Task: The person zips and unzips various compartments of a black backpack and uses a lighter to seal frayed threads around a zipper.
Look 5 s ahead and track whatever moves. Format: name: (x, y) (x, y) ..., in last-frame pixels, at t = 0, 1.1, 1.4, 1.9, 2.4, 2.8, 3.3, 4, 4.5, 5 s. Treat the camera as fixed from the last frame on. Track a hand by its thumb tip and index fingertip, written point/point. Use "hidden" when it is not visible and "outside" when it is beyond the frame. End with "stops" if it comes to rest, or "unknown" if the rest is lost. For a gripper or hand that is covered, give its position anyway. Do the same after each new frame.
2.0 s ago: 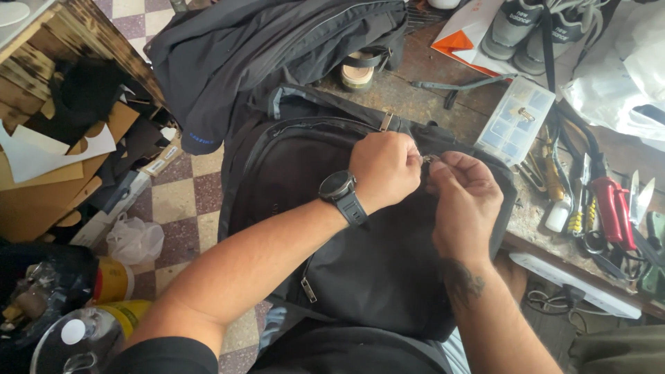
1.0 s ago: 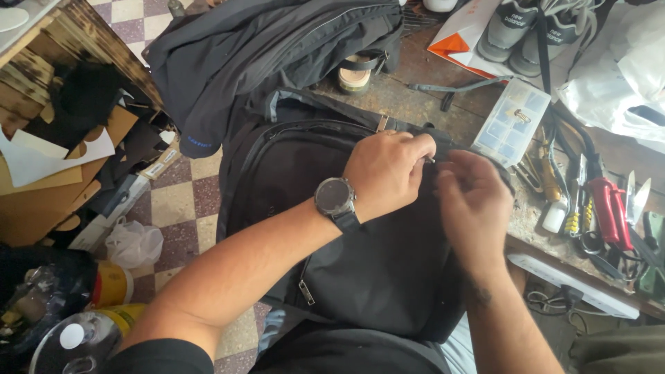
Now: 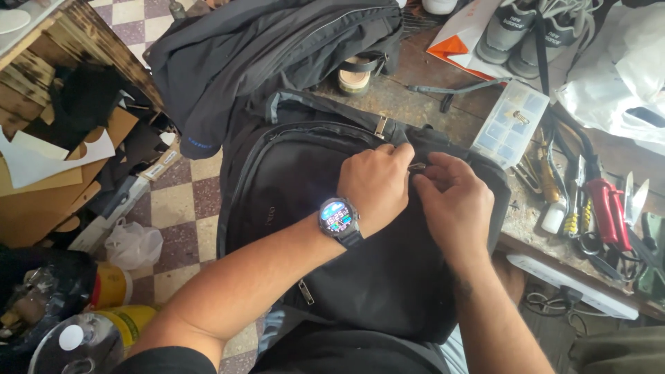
left hand: (399, 172)/(401, 170) (403, 159)/(403, 164) (403, 157)/(404, 165) (406, 155)/(406, 165) (403, 154)/(396, 162) (419, 143)/(411, 149) (421, 140)/(411, 142) (418, 154)/(408, 155) (412, 155)/(405, 154) (411, 158)/(399, 153)
right hand: (421, 180)/(432, 155) (427, 173)/(431, 155) (419, 180)/(436, 154) (425, 171)/(429, 153) (428, 174)/(436, 152) (422, 163)/(434, 149) (428, 164)/(435, 157) (431, 168)/(435, 162) (436, 170)/(437, 164) (431, 172)/(433, 167)

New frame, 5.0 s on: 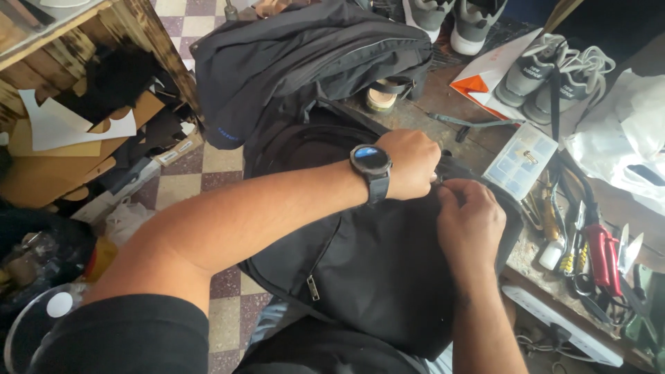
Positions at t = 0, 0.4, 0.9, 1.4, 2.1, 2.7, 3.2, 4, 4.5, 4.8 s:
left hand: (430, 174)/(419, 169) (407, 167)/(421, 167) (407, 173)/(410, 174) (413, 185)/(421, 173) (426, 178)/(435, 175) (421, 173)/(422, 170) (424, 179)/(425, 176) (415, 181)/(414, 181) (425, 183)/(422, 187) (426, 184)/(425, 187)

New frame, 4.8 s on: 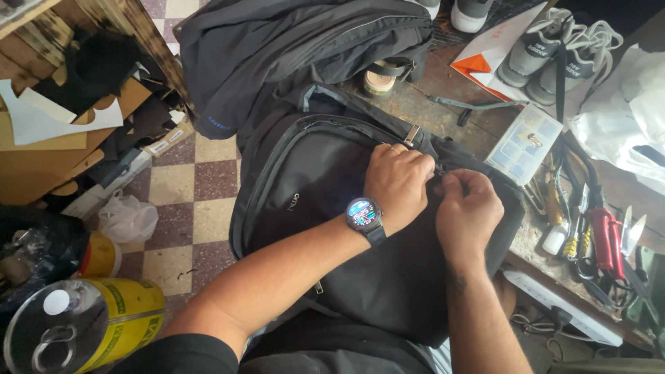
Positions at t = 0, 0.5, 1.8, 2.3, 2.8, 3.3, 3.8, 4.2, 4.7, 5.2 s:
black backpack with metal zipper pulls: (374, 230) (374, 229) (373, 230) (382, 228) (365, 225) (346, 228) (344, 228) (341, 228) (340, 228) (333, 228)
left hand: (428, 172)/(428, 176) (424, 173)/(436, 165) (432, 164)/(430, 165) (341, 125)/(342, 118) (278, 134)/(284, 134) (274, 131)/(279, 132) (275, 136)/(281, 139) (278, 137)/(282, 140) stops
right hand: (452, 178)/(449, 176) (443, 183)/(450, 178) (452, 173)/(446, 175) (468, 178)/(463, 180) (469, 173)/(463, 179) (326, 149)/(330, 122) (329, 154)/(343, 133) (327, 151)/(336, 141) (328, 157)/(339, 144) (285, 155)/(291, 132)

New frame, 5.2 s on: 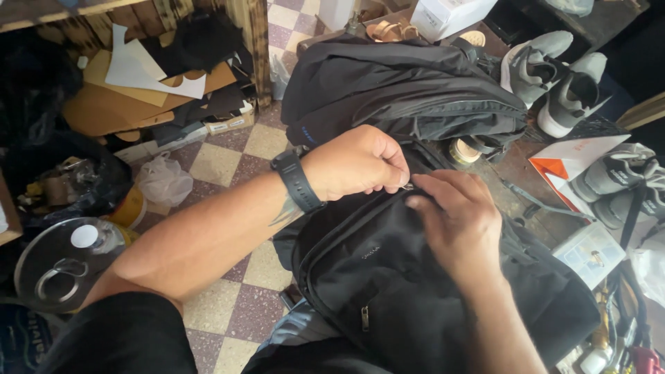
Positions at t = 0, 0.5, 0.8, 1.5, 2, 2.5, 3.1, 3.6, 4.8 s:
black backpack with metal zipper pulls: (428, 278) (424, 276) (426, 273) (428, 252) (424, 266) (427, 277) (446, 277) (491, 281) (495, 279)
left hand: (403, 181)/(403, 183) (386, 184)/(394, 181) (366, 199)/(369, 198) (323, 273)/(319, 271) (340, 281)/(322, 261) (314, 262)/(287, 206) (413, 212)/(387, 132) (479, 181)/(445, 103) (481, 156)/(459, 91)
right hand: (406, 196)/(419, 178) (408, 191)/(408, 178) (422, 187)/(423, 176) (493, 149)/(497, 134) (341, 281)/(346, 293) (337, 295)/(329, 300) (387, 305)/(378, 328) (456, 333)/(448, 348) (483, 359)/outside

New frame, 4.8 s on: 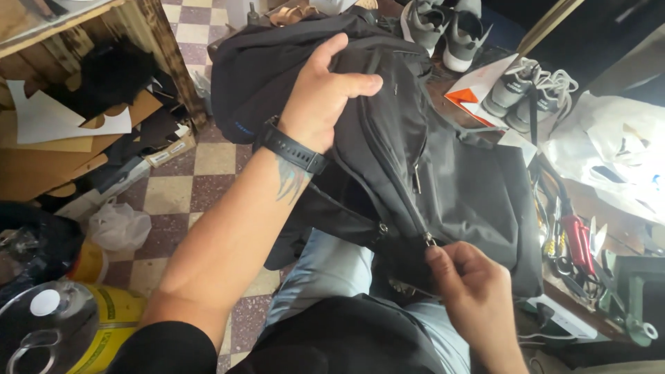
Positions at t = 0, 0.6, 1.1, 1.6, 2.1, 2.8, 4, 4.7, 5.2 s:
black backpack with metal zipper pulls: (421, 182) (415, 171) (408, 176) (418, 172) (413, 171) (422, 181) (407, 181) (415, 177) (417, 180)
left hand: (375, 83)/(348, 38) (379, 150)/(300, 61) (403, 190)/(388, 141) (415, 191)/(377, 108) (410, 176)/(367, 113) (398, 159)/(397, 113) (391, 197)/(372, 140) (404, 183)/(408, 190) (406, 196)/(420, 198)
right hand: (433, 250)/(433, 271) (457, 209)/(442, 218) (477, 237)/(489, 222) (443, 238)/(462, 212) (421, 232)/(449, 201) (446, 224)/(498, 222) (429, 206)/(438, 219) (445, 201)/(452, 222) (412, 210)/(430, 224)

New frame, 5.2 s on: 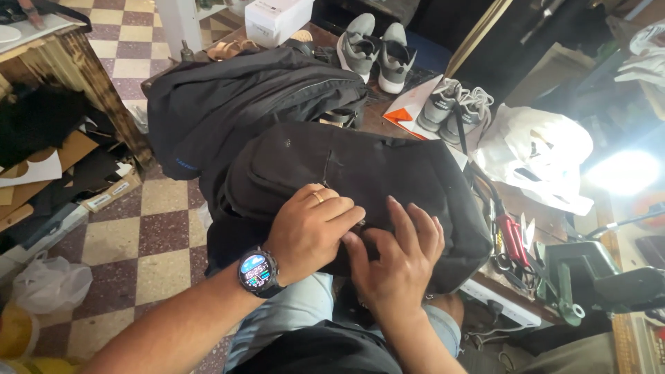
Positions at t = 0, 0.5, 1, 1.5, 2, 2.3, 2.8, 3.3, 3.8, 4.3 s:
black backpack with metal zipper pulls: (351, 203) (350, 206) (351, 206) (351, 205) (348, 206) (348, 205) (351, 207) (355, 210) (361, 264) (333, 306)
left hand: (342, 219)/(355, 220) (347, 215)/(356, 224) (340, 214)/(355, 226) (351, 212)/(357, 223) (349, 211)/(350, 223) (346, 211)/(347, 215) (313, 258)/(293, 233) (392, 234)/(384, 240) (368, 230)/(385, 234) (322, 239)/(341, 266)
right hand: (350, 232)/(369, 243) (376, 243)/(375, 257) (370, 241)/(378, 256) (392, 247)/(397, 265) (386, 259)/(399, 262) (397, 271)/(434, 223) (395, 264)/(440, 224) (416, 267)/(461, 228) (416, 290)/(453, 237) (397, 333)/(427, 283)

